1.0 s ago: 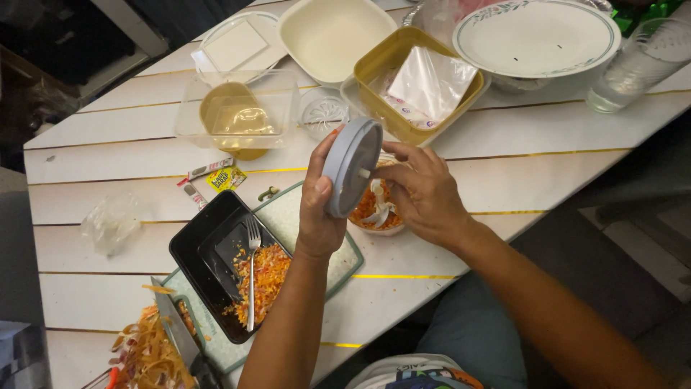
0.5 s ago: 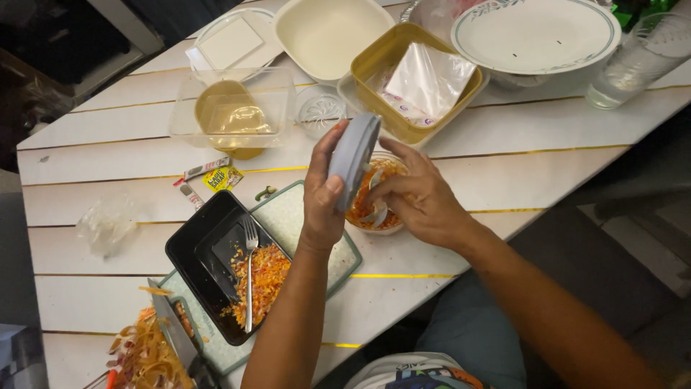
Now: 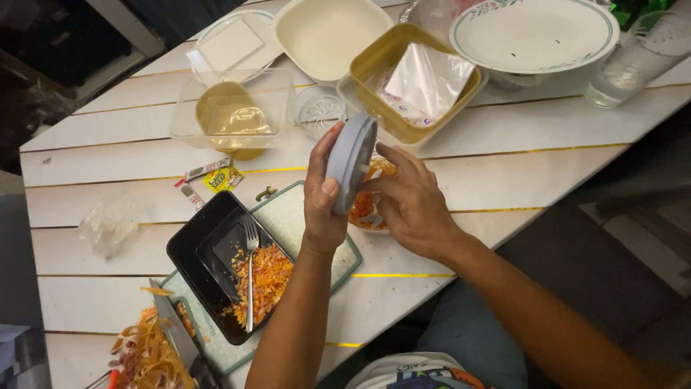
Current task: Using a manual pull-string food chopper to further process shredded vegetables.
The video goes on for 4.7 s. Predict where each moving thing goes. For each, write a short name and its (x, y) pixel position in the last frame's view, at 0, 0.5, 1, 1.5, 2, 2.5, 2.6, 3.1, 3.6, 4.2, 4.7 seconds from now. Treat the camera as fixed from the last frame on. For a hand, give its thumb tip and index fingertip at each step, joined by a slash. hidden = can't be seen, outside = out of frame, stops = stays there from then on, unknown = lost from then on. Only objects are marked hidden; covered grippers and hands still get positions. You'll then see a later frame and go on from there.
left hand: (331, 185)/(333, 125) (339, 184)/(331, 124) (358, 191)/(344, 126) (334, 183)/(330, 124) (320, 184)/(321, 128) (326, 185)/(324, 129) (330, 188)/(327, 129) (339, 190)/(331, 128) (338, 190)/(330, 128) (330, 190)/(323, 130) (314, 187)/(318, 135)
right hand: (380, 196)/(361, 190) (387, 204)/(368, 205) (367, 214)/(372, 199) (393, 203)/(383, 198) (389, 205)/(366, 206) (391, 196)/(367, 195) (396, 191)/(373, 185) (392, 199)/(370, 198) (395, 203)/(376, 198) (390, 205)/(369, 203) (385, 213)/(371, 208)

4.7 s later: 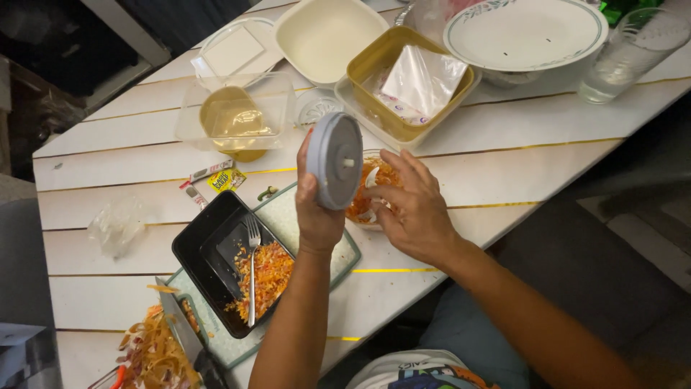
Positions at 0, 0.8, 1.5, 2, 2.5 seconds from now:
round gray chopper lid: (336, 161) (347, 166) (337, 160) (287, 198) (276, 263)
left hand: (309, 179)/(314, 131) (346, 191)/(327, 133) (342, 180)/(312, 135) (241, 229)/(256, 186) (228, 284)/(250, 239)
right hand: (379, 204)/(365, 200) (367, 183)/(362, 177) (377, 199)/(382, 201) (388, 262)/(385, 257) (377, 287)/(380, 285)

